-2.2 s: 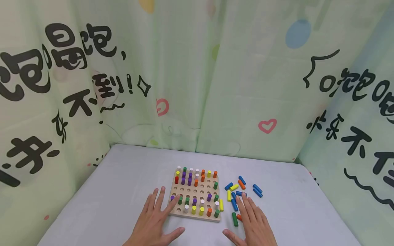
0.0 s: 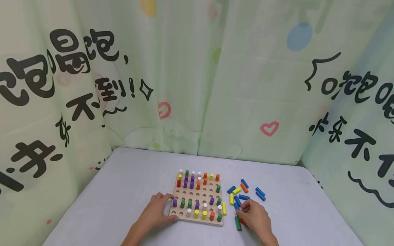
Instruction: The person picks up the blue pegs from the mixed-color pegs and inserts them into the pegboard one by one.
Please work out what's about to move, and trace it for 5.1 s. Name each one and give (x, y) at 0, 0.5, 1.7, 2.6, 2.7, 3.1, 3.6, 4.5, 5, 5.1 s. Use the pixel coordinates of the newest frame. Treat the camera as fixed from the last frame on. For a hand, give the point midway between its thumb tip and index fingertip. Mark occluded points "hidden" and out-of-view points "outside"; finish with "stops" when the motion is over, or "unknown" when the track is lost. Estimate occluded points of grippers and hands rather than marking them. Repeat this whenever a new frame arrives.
blue peg: (237, 207) (237, 207) (234, 201) (224, 193) (222, 191) (215, 191) (206, 189) (194, 188) (190, 189) (189, 189)
right hand: (243, 209) (243, 210) (241, 203) (230, 194) (229, 194) (222, 192) (213, 190) (202, 189) (198, 189) (197, 189)

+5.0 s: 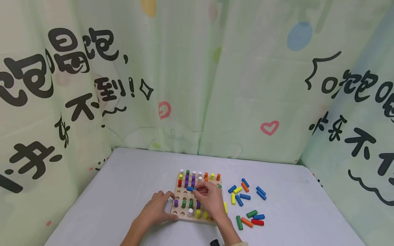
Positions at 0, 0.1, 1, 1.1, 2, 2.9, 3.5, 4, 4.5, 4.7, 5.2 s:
blue peg: (191, 189) (190, 189) (181, 191) stops
right hand: (199, 189) (199, 189) (190, 186) (190, 186) (186, 186) (187, 187) (194, 191) (201, 193) (212, 197) (216, 198) (227, 198)

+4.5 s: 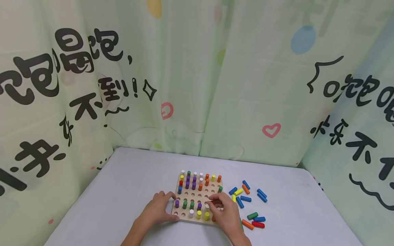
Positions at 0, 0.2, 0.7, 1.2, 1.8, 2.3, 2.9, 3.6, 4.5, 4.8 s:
right hand: (213, 198) (217, 199) (228, 199) (238, 200) (243, 201) (246, 204) (246, 205) (246, 205) (245, 203) (242, 201)

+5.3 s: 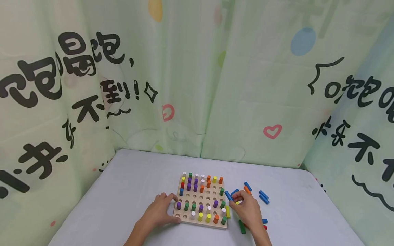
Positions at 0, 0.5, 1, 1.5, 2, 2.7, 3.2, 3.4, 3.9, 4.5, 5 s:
blue peg: (228, 196) (221, 191) (213, 190) (208, 191) (201, 193) (194, 196) (190, 195) stops
right hand: (235, 198) (228, 194) (220, 192) (214, 192) (210, 192) (203, 193) (199, 190) (198, 190) (196, 188) (196, 189) (199, 191)

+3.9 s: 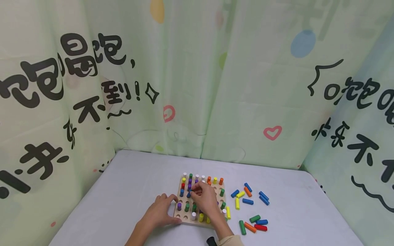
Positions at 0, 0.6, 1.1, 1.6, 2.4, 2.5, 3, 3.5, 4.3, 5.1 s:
right hand: (196, 189) (196, 190) (200, 191) (206, 193) (215, 195) (216, 195) (222, 194) (229, 195) (241, 197) (251, 199)

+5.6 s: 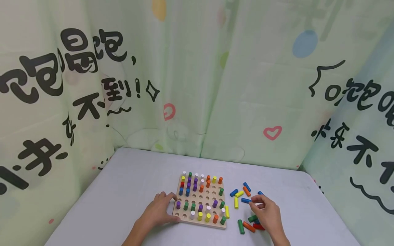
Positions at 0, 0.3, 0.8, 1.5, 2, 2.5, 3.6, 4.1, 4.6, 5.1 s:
blue peg: (246, 200) (246, 200) (246, 200) (247, 201) (246, 200) (246, 201) (243, 197) (237, 194) (231, 192) (224, 190)
right hand: (254, 200) (255, 200) (255, 200) (254, 199) (252, 199) (252, 200) (248, 198) (243, 195) (238, 192) (229, 191)

